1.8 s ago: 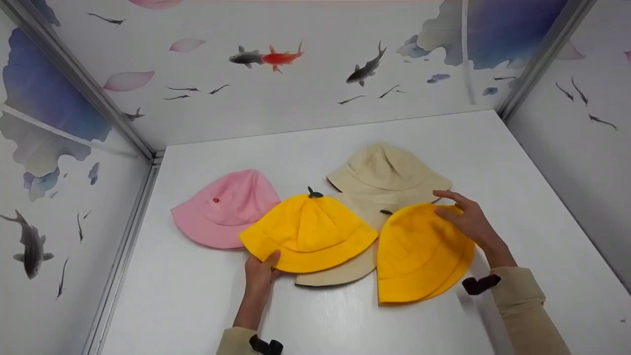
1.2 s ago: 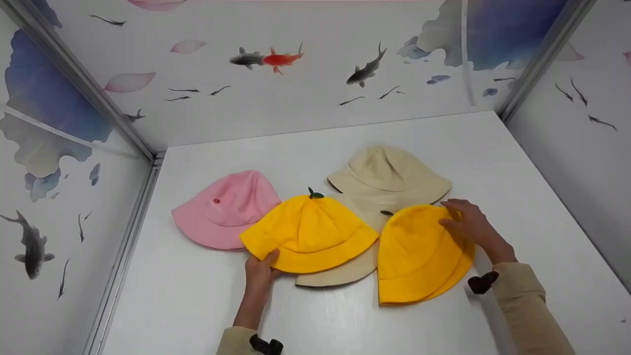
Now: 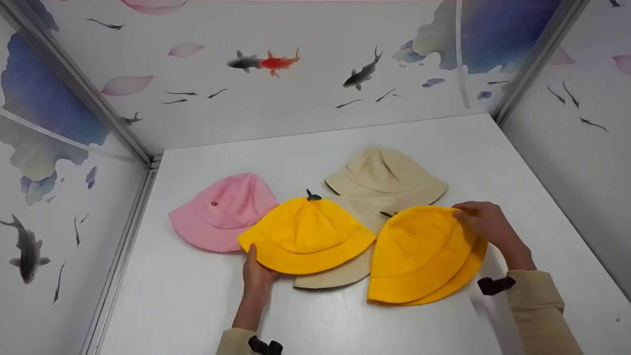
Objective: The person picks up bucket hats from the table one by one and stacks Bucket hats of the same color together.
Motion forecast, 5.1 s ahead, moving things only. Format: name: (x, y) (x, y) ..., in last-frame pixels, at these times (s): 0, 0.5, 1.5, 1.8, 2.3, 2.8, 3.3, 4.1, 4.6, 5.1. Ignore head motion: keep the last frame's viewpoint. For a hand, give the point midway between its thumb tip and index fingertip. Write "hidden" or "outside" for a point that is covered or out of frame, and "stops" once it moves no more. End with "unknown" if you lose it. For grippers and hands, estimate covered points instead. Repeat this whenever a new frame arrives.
yellow bucket hat with green leaf sprout: (308, 235) (308, 235) (306, 236) (303, 235) (293, 238) (293, 261) (303, 267) (333, 261) (323, 268) (312, 270)
yellow bucket hat with dark stem: (424, 252) (428, 241) (422, 238) (406, 239) (378, 209) (332, 210) (298, 215) (293, 223) (297, 227) (300, 229)
left hand: (263, 240) (263, 240) (257, 240) (257, 240) (258, 240) (257, 239) (255, 239) (250, 238) (265, 236) (274, 239)
right hand: (455, 211) (464, 195) (456, 194) (445, 195) (429, 183) (384, 187) (346, 191) (342, 200) (350, 208) (353, 216)

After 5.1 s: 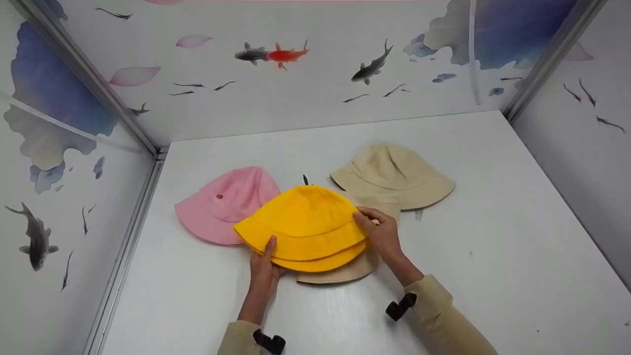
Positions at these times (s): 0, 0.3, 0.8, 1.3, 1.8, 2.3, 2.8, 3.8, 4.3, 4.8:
yellow bucket hat with green leaf sprout: (315, 265) (316, 266) (317, 266) (317, 266) (318, 267) (320, 267) (328, 262) (344, 228) (346, 207) (354, 193)
yellow bucket hat with dark stem: (305, 224) (305, 225) (306, 225) (308, 225) (309, 226) (312, 225) (320, 219) (330, 191) (331, 176) (340, 166)
beige bucket hat: (392, 176) (392, 176) (392, 176) (392, 176) (392, 176) (392, 176) (392, 176) (392, 176) (392, 176) (431, 176)
left hand: (278, 233) (284, 239) (285, 241) (293, 242) (296, 247) (295, 247) (300, 242) (315, 217) (319, 200) (328, 190)
right hand: (359, 212) (360, 217) (363, 223) (363, 226) (364, 226) (365, 227) (374, 222) (414, 199) (457, 189) (451, 186)

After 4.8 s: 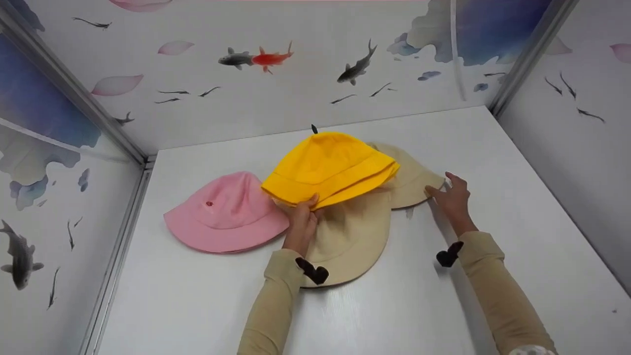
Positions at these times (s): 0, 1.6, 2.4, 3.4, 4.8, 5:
yellow bucket hat with green leaf sprout: (345, 194) (356, 180) (369, 189) (361, 189) hidden hidden
yellow bucket hat with dark stem: (329, 168) (344, 155) (368, 164) (360, 159) (375, 156) (375, 156)
beige bucket hat: (408, 177) (443, 161) (473, 144) (461, 137) (381, 175) (371, 188)
left hand: (319, 193) (332, 177) (331, 178) (337, 179) (335, 191) (326, 198)
right hand: (440, 182) (475, 161) (499, 128) (497, 127) (438, 157) (431, 164)

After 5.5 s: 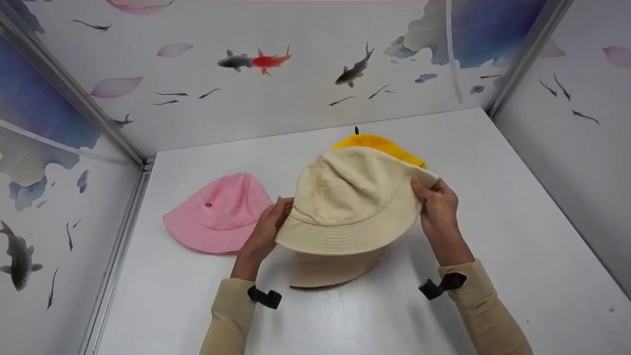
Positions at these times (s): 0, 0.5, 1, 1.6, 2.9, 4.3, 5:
beige bucket hat: (353, 200) (339, 197) (322, 200) (296, 198) (267, 214) (269, 220) (269, 220)
beige bucket hat: (337, 266) (337, 266) (337, 266) (337, 266) (337, 266) (341, 244) (356, 238)
left hand: (300, 200) (288, 213) (301, 213) (273, 211) (247, 226) (252, 235) (252, 236)
right hand: (417, 176) (404, 184) (382, 193) (371, 198) (377, 201) (387, 209) (408, 193)

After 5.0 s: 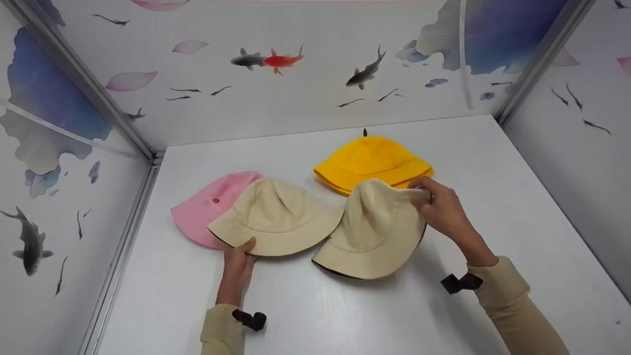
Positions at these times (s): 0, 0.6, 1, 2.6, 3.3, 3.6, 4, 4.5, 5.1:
beige bucket hat: (275, 218) (274, 219) (273, 219) (289, 235) (318, 238) hidden hidden hidden hidden
beige bucket hat: (375, 231) (375, 208) (355, 208) (247, 211) (270, 216) (272, 219) (272, 219) (276, 220) (313, 224)
left hand: (258, 233) (247, 223) (240, 223) (235, 228) (221, 229) (222, 227) (227, 225) (240, 231) (268, 234)
right hand: (416, 196) (413, 181) (393, 180) (284, 179) (327, 199) (332, 206) (335, 213) (335, 215) (370, 214)

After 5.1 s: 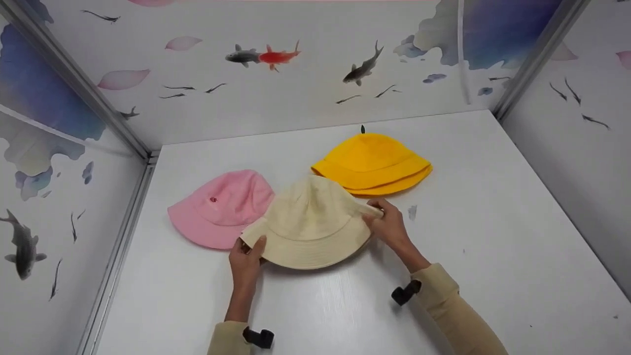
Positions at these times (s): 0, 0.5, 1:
beige bucket hat: (311, 224) (334, 232) hidden
left hand: (266, 233) (288, 244) unknown
right hand: (369, 211) (391, 218) unknown

